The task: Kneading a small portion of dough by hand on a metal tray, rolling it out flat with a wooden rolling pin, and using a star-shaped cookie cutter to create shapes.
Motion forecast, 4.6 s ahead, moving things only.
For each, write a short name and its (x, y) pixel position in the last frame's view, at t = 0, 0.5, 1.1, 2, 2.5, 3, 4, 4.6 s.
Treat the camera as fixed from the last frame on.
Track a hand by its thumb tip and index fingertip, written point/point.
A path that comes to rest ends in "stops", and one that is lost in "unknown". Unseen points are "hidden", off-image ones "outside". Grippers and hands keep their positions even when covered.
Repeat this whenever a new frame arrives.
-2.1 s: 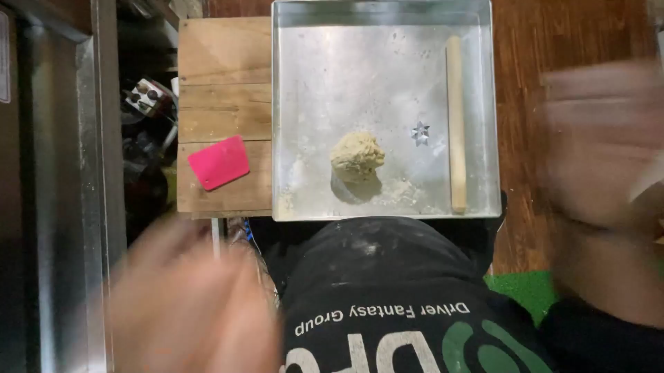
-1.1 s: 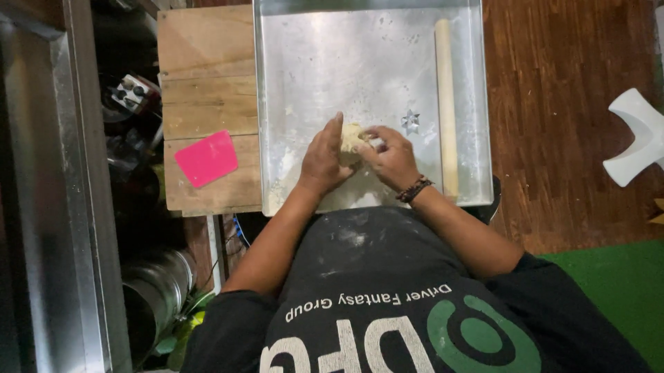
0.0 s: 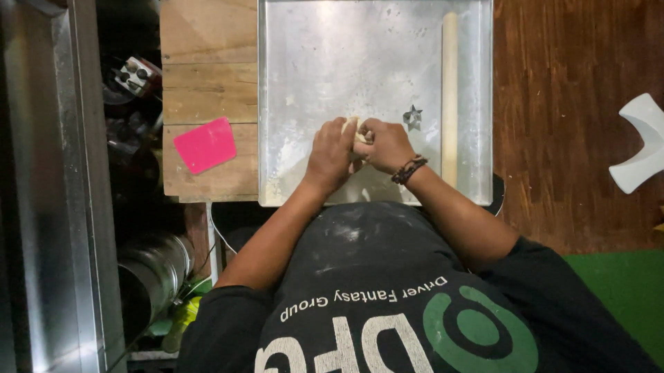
large lump of dough: (357, 135) (357, 141) (356, 137) (357, 143) (341, 141) (327, 136) (327, 147) (317, 154)
small piece of dough: hidden hidden hidden hidden (401, 193) (391, 161) (391, 154) hidden
left hand: (358, 160)/(356, 120) (355, 166)/(352, 120) (355, 177)/(350, 112) (362, 161)/(364, 146) (335, 151)/(343, 128) (321, 138)/(310, 117) (330, 172)/(298, 121) (396, 156)/(383, 152)
right hand: (352, 143)/(361, 134) (368, 146)/(361, 137) (351, 158)/(361, 132) (356, 166)/(369, 170) (396, 180)/(394, 174) (395, 156)/(395, 150) (385, 173)/(385, 146) (387, 143)/(375, 146)

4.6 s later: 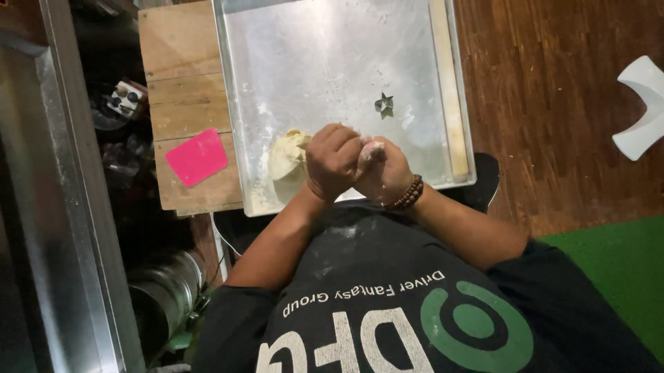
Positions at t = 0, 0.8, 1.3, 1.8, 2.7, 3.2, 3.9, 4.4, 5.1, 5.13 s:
left hand: (373, 148)/(362, 145) (346, 127)/(337, 100) (393, 146)/(382, 87) (411, 178)/(412, 100) (399, 161)/(382, 81) (388, 144)/(370, 70) (390, 154)/(371, 74) (390, 154)/(378, 83) (373, 155)/(362, 73) (379, 154)/(364, 75)
right hand: (366, 136)/(353, 140) (381, 152)/(387, 147) (399, 84)/(354, 70) (419, 72)/(373, 52) (370, 125)/(356, 127) (389, 118)/(358, 95) (412, 74)/(366, 46) (375, 121)/(360, 91) (355, 146)/(356, 115) (357, 140)/(359, 102)

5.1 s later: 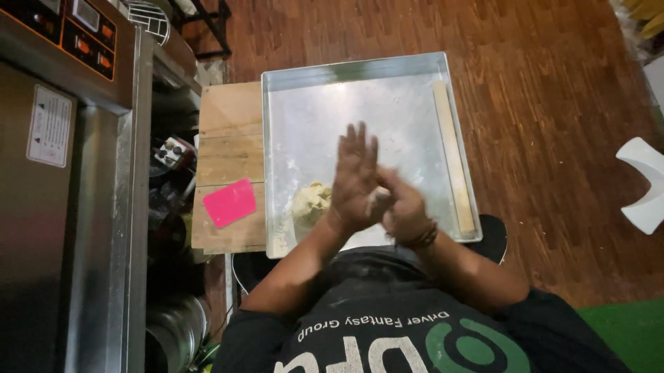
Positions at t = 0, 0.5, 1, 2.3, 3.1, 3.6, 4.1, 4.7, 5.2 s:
left hand: (394, 203)/(383, 141) (413, 213)/(408, 154) (410, 206)/(396, 148) (391, 193)/(380, 134) (417, 204)/(403, 145) (388, 185)/(375, 131) (423, 215)/(411, 150) (407, 210)/(408, 149) (407, 188)/(396, 143)
right hand: (373, 194)/(376, 162) (385, 167)/(354, 157) (370, 193)/(373, 160) (397, 163)/(371, 145) (431, 165)/(398, 122) (371, 194)/(364, 172) (414, 152)/(377, 133) (374, 181)/(388, 145) (374, 183)/(358, 176)

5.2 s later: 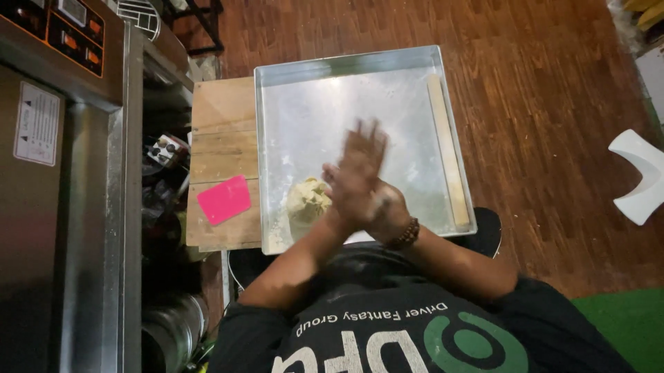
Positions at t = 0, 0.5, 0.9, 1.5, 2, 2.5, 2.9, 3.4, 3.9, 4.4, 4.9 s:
left hand: (402, 184)/(391, 139) (406, 200)/(389, 140) (412, 198)/(400, 141) (395, 185)/(382, 126) (407, 216)/(403, 145) (401, 207)/(395, 146) (402, 197)/(397, 148) (393, 195)/(381, 142) (408, 195)/(395, 144) (405, 199)/(402, 144) (404, 205)/(395, 141)
right hand: (369, 179)/(353, 173) (380, 187)/(366, 152) (372, 185)/(362, 162) (368, 165)/(366, 141) (379, 183)/(364, 158) (379, 178)/(373, 153) (385, 170)/(370, 148) (387, 172)/(364, 156) (398, 153)/(372, 145) (388, 174)/(369, 164) (412, 148)/(390, 173)

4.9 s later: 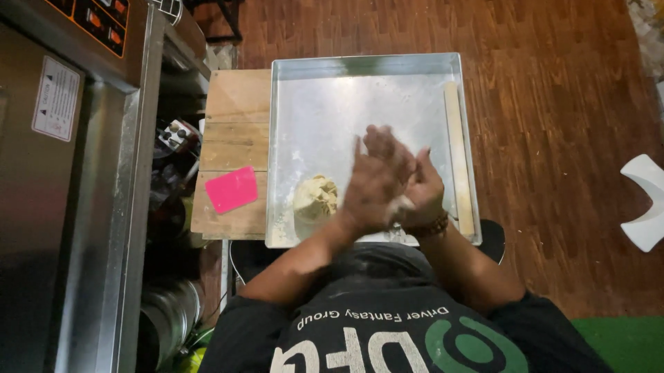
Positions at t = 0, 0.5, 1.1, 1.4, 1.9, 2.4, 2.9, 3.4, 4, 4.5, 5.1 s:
left hand: (413, 211)/(410, 147) (420, 219)/(421, 151) (427, 223)/(422, 158) (429, 221)/(423, 159) (405, 208)/(396, 139) (418, 214)/(411, 152) (403, 208)/(396, 144) (408, 216)/(400, 149) (398, 198)/(385, 135) (425, 228)/(416, 161) (412, 216)/(404, 148)
right hand: (425, 155)/(401, 178) (421, 145)/(384, 130) (390, 150)/(360, 142) (392, 153)/(361, 146) (392, 154)/(358, 148) (406, 141)/(369, 136) (397, 146)/(359, 141) (396, 177)/(397, 147) (382, 179)/(363, 164) (402, 167)/(371, 149) (402, 167)/(376, 151)

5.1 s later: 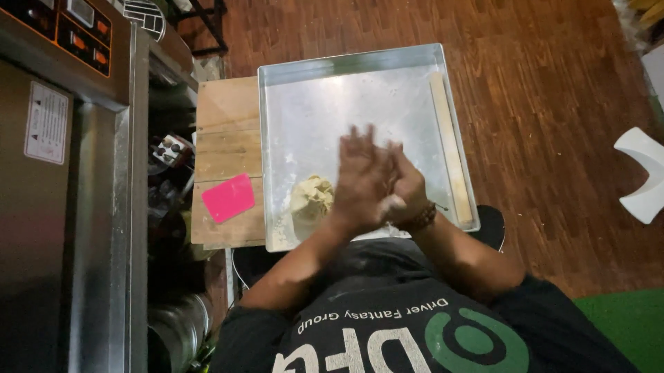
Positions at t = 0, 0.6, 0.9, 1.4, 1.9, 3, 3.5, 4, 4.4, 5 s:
left hand: (406, 210)/(393, 143) (393, 198)/(380, 135) (402, 204)/(386, 141) (410, 207)/(399, 148) (379, 175)/(356, 130) (380, 164)/(367, 134) (385, 189)/(382, 164) (381, 179)/(373, 191) (364, 163)/(355, 138) (346, 176)/(335, 169)
right hand: (393, 162)/(366, 148) (380, 176)/(357, 164) (376, 179)/(355, 169) (374, 170)/(356, 164) (372, 155)/(363, 186) (360, 166)/(345, 148) (391, 146)/(373, 175) (373, 160)/(343, 171) (361, 170)/(349, 168) (373, 186)/(373, 173)

